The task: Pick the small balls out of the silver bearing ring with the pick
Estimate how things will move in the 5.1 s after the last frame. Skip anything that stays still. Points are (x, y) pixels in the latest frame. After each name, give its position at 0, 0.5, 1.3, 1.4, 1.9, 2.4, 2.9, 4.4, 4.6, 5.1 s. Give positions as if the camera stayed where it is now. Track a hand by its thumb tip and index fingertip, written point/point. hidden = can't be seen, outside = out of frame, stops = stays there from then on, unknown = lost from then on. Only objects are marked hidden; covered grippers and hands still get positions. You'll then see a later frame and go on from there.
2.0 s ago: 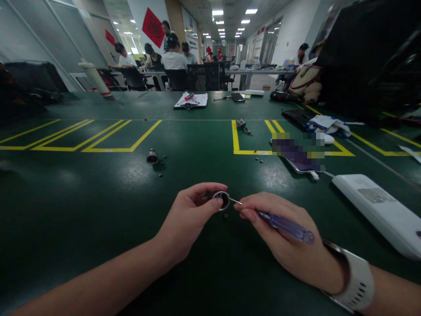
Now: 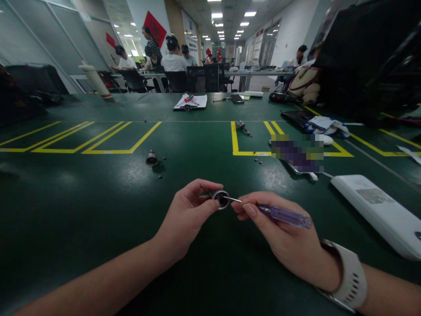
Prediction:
silver bearing ring housing: (221, 199) (221, 203) (213, 188) (209, 186) (204, 164) (201, 166) (203, 169) (203, 174) stops
purple-handled pick: (270, 211) (265, 229) (271, 198) (268, 190) (235, 162) (229, 171) (232, 167) (217, 170) (216, 169) (230, 174)
left hand: (224, 201)/(223, 189) (223, 200)/(228, 193) (220, 203)/(221, 176) (217, 196)/(219, 176) (214, 169)/(206, 162) (210, 168)/(205, 169) (206, 170)/(206, 172) (207, 174)/(207, 176) stops
right hand: (245, 210)/(237, 206) (241, 224)/(230, 221) (249, 199)/(245, 200) (248, 190)/(245, 194) (225, 159)/(221, 160) (218, 169)/(213, 169) (221, 165)/(217, 170) (224, 166)/(219, 173) (225, 165)/(222, 169) (220, 172)/(216, 181)

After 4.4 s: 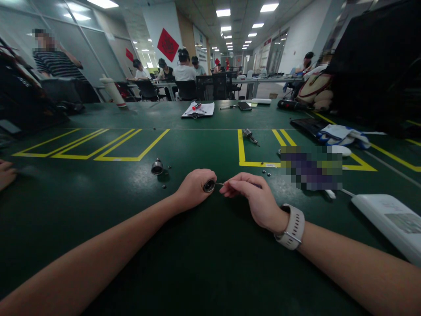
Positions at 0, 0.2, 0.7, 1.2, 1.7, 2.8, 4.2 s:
purple-handled pick: (222, 184) (222, 183) (237, 190) (242, 186) (224, 185) (230, 188) (241, 194)
right hand: (230, 181)/(225, 188) (232, 179)/(228, 184) (225, 188)/(221, 197) (230, 183)/(225, 190) (233, 181)/(228, 186) (237, 182)/(235, 188) (228, 188)/(223, 199)

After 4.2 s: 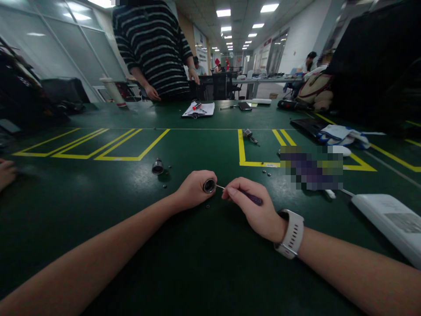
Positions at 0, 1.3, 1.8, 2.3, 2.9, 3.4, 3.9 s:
purple-handled pick: (241, 194) (224, 185) (241, 195) (227, 189) (236, 188) (243, 190) (226, 186)
right hand: (228, 188)/(224, 198) (232, 181)/(228, 187) (228, 190)/(224, 200) (232, 183)/(228, 189) (231, 184)/(227, 194) (232, 186)/(227, 194) (234, 181)/(230, 187)

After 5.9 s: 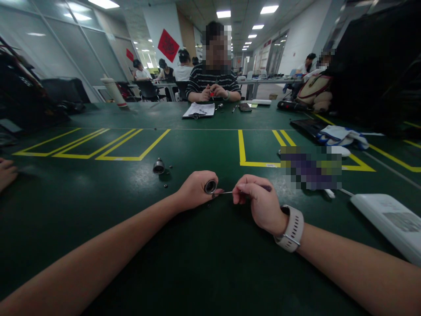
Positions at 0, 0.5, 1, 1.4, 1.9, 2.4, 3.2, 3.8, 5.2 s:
silver bearing ring housing: (210, 186) (210, 187) (210, 186) (209, 185) (210, 188) (211, 187) (213, 190) (212, 190) (207, 177)
purple-handled pick: (246, 190) (251, 196) (246, 194) (241, 194) (243, 190) (242, 194) (228, 187) (232, 187) (245, 178)
left hand: (223, 191)/(213, 191) (223, 194)/(214, 190) (218, 189)/(215, 189) (218, 188)/(213, 189) (215, 189)/(215, 191) (215, 189)/(215, 190) (214, 189)/(215, 191) (216, 189)/(216, 193) (215, 176)/(210, 177)
right hand: (239, 186)/(236, 196) (239, 191)/(238, 205) (233, 188)/(230, 199) (227, 190)/(223, 201) (231, 187)/(228, 197) (231, 189)/(228, 200) (234, 183)/(230, 193) (239, 181)/(236, 189) (235, 175)/(231, 177)

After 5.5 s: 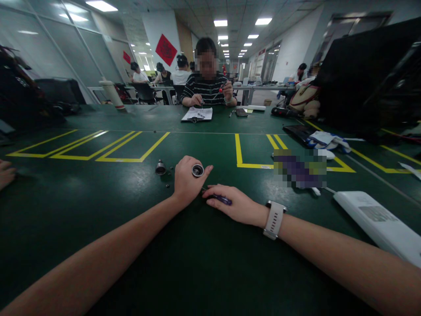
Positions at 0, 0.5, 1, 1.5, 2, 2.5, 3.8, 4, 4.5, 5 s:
silver bearing ring housing: (197, 170) (201, 172) (196, 169) (205, 187) (216, 198) (219, 202) stops
purple-handled pick: (217, 197) (247, 230) (223, 242) (259, 214) (258, 213) (258, 210) (264, 218) (256, 225) (262, 225) (256, 218)
left hand: (211, 166)/(201, 171) (216, 171)/(204, 175) (213, 167)/(200, 169) (205, 191)/(209, 177) (219, 203)/(220, 188) (224, 208)/(224, 193) stops
right hand: (208, 203)/(200, 201) (243, 240)/(230, 240) (217, 255)/(198, 241) (245, 207)/(246, 221) (241, 206)/(244, 221) (243, 202)/(246, 217) (243, 214)/(248, 233) (238, 222)/(241, 240) (241, 222)/(242, 235) (237, 217)/(241, 232)

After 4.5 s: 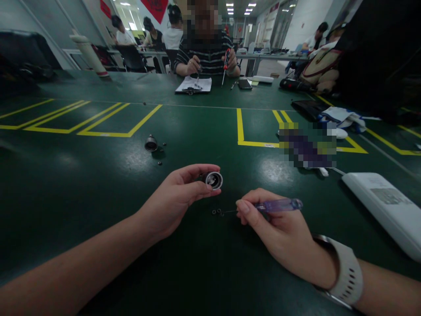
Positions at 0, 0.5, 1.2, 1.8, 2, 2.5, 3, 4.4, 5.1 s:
silver bearing ring housing: (213, 181) (214, 182) (214, 181) (214, 183) (215, 186) (217, 189) (220, 191) (216, 193) (208, 179)
purple-handled pick: (264, 207) (257, 199) (254, 210) (263, 188) (272, 197) (272, 214) (269, 214) (257, 245) (265, 196)
tiny metal ring: (222, 214) (223, 219) (225, 226) (219, 199) (219, 188) hidden hidden hidden hidden
left hand: (218, 185)/(220, 170) (219, 187)/(221, 171) (218, 186)/(220, 171) (218, 188)/(221, 172) (221, 190)/(223, 175) (223, 197)/(227, 178) (223, 201)/(232, 183) (223, 191)/(226, 180) (218, 184)/(213, 168)
right hand: (239, 204)/(240, 217) (235, 198)/(238, 214) (234, 212)/(238, 225) (251, 180)/(250, 190) (249, 196)/(245, 195) (242, 206)/(235, 205) (242, 207)/(234, 207) (236, 231)/(221, 230) (243, 196)/(242, 201)

